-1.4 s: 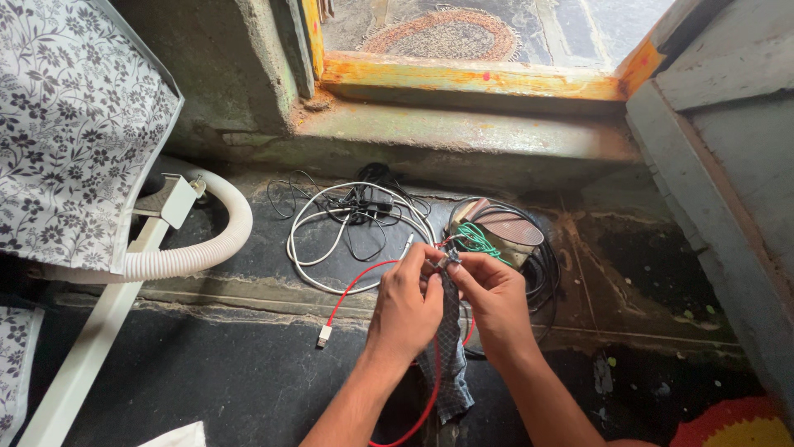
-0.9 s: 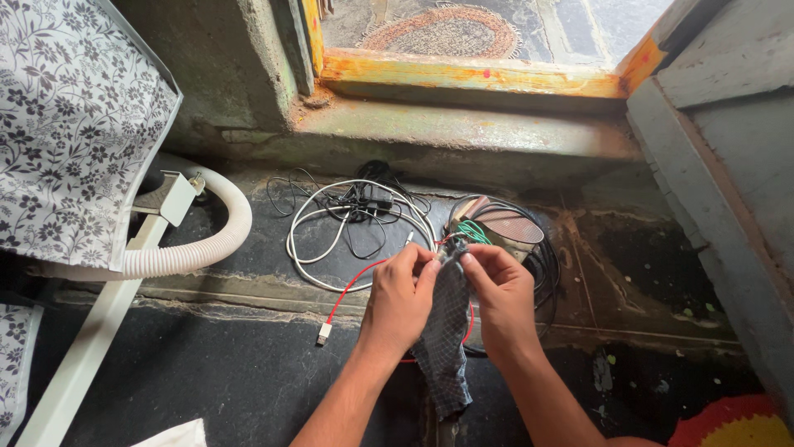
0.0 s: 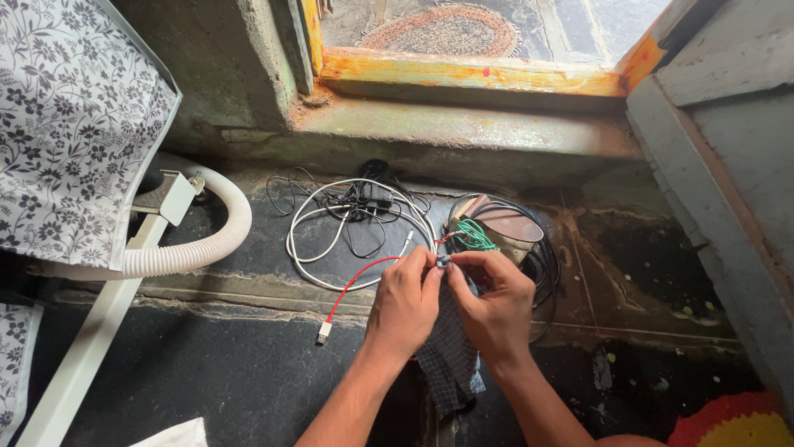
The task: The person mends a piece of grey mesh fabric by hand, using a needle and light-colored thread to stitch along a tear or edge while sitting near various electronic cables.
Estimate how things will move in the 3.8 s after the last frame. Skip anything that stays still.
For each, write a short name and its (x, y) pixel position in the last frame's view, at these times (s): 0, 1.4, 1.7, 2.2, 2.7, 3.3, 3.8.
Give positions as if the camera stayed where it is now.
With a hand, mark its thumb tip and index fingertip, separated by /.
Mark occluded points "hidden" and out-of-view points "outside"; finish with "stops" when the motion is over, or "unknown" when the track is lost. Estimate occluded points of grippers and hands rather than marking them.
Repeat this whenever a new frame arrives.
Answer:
grey checked cloth: (449, 345) (442, 335) (436, 330) (436, 331) (436, 327) (425, 329) (425, 333)
right hand: (450, 266)/(454, 256) (447, 262)/(447, 252) (468, 263)/(472, 249) (451, 263)/(447, 259) (452, 264)/(447, 260) (454, 264)/(448, 259) (453, 260)/(443, 252)

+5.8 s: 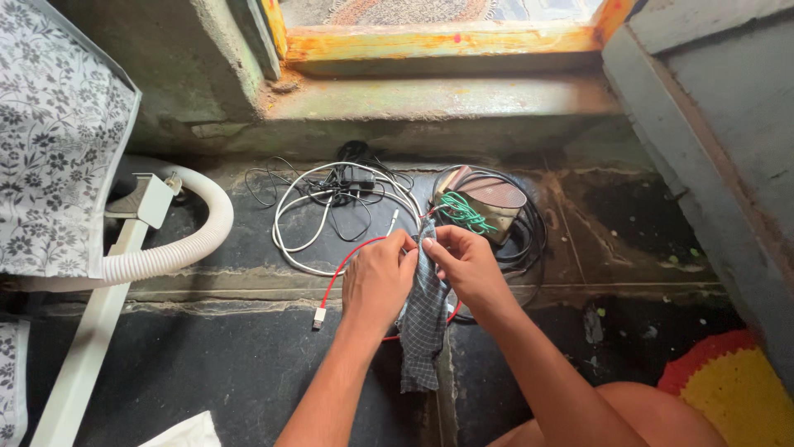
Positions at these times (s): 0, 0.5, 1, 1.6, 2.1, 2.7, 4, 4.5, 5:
grey checked cloth: (423, 313) (416, 314) (417, 311) (425, 302) (423, 311) (416, 308) (414, 313) (407, 317) (408, 317)
right hand: (424, 243)/(421, 244) (418, 240)/(416, 244) (421, 238)/(424, 248) (445, 231)/(442, 223) (421, 241)/(415, 235) (430, 238)/(431, 224) (430, 239)/(437, 236) (432, 241)/(426, 239) (433, 240)/(427, 241)

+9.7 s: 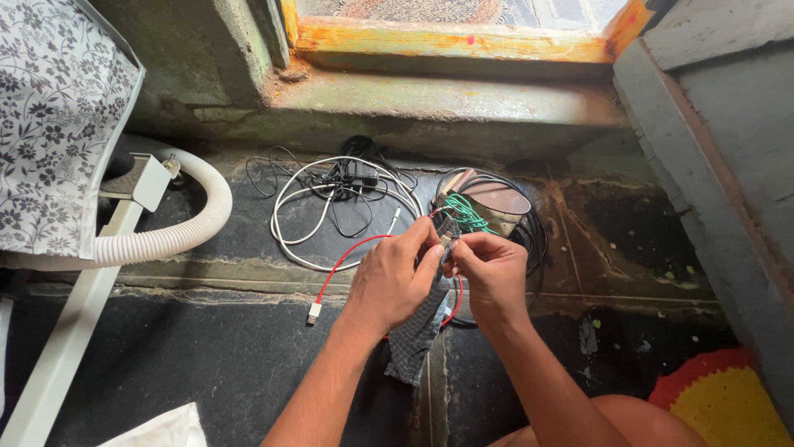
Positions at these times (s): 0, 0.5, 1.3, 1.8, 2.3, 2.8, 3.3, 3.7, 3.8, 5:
left hand: (439, 248)/(432, 246) (438, 249)/(430, 247) (437, 235)/(440, 251) (440, 238)/(434, 254) (439, 239)/(432, 253) (443, 242)/(435, 254) (431, 233)/(428, 247) (436, 240)/(429, 248) (438, 241)/(430, 246) (439, 235)/(437, 243)
right hand: (454, 242)/(449, 244) (452, 243)/(447, 244) (470, 234)/(467, 240) (455, 241)/(451, 236) (449, 242)/(447, 237) (457, 236)/(447, 239) (457, 240)/(440, 231) (453, 240)/(442, 235) (455, 238)/(445, 235) (450, 232)/(437, 234)

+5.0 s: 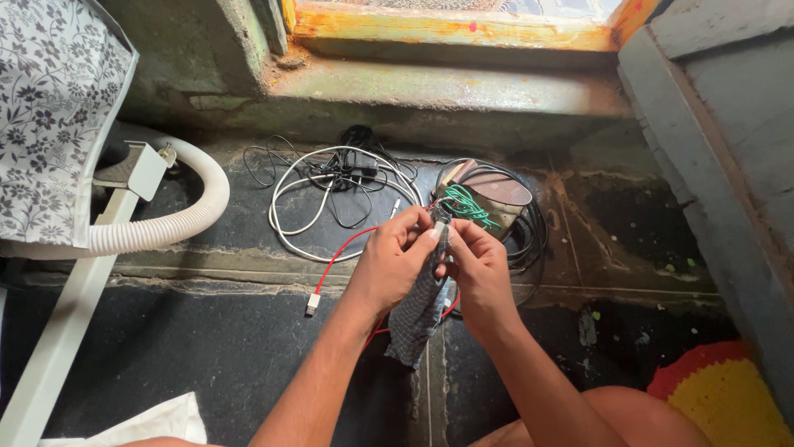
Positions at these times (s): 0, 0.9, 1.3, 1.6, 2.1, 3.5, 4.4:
left hand: (438, 232)/(435, 240) (434, 243)/(434, 251) (436, 243)/(435, 251) (435, 240)/(436, 252) (434, 242)/(435, 251) (442, 237)/(430, 237) (429, 239)/(416, 234)
right hand: (449, 229)/(436, 231) (443, 239)/(434, 245) (448, 241)/(439, 238) (441, 243)/(435, 244) (444, 240)/(438, 242) (459, 231)/(449, 226) (435, 246)/(432, 241)

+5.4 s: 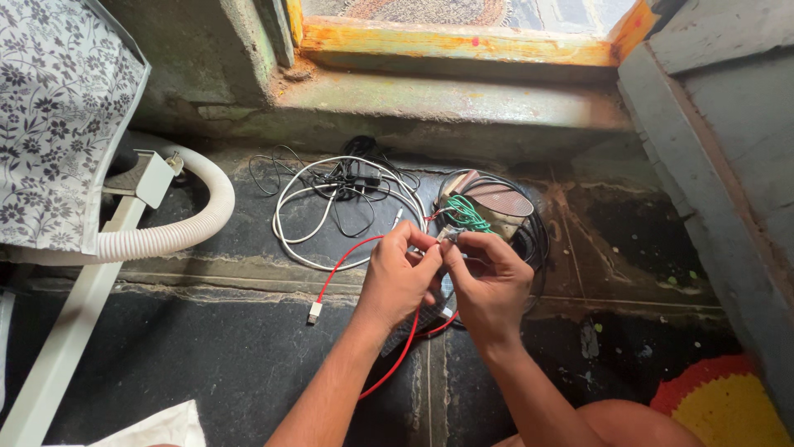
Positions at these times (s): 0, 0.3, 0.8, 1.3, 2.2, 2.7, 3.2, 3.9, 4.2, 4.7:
red USB cable: (366, 241) (363, 243) (362, 242) (362, 243) (364, 244) (340, 266) (347, 256) (326, 265) stops
left hand: (442, 246)/(431, 251) (442, 246)/(432, 249) (444, 256)/(451, 226) (446, 260)/(457, 228) (444, 256)/(458, 225) (425, 247)/(427, 226) (423, 259)/(417, 251) (435, 266)/(430, 258) (440, 268)/(429, 259) (444, 268)/(431, 259)
right hand: (446, 246)/(452, 239) (450, 242)/(453, 236) (457, 244)/(452, 237) (463, 246)/(453, 238) (459, 247)/(454, 241) (467, 244)/(472, 231) (436, 260)/(433, 250) (447, 267)/(440, 287) (451, 267)/(443, 285) (456, 267)/(447, 287)

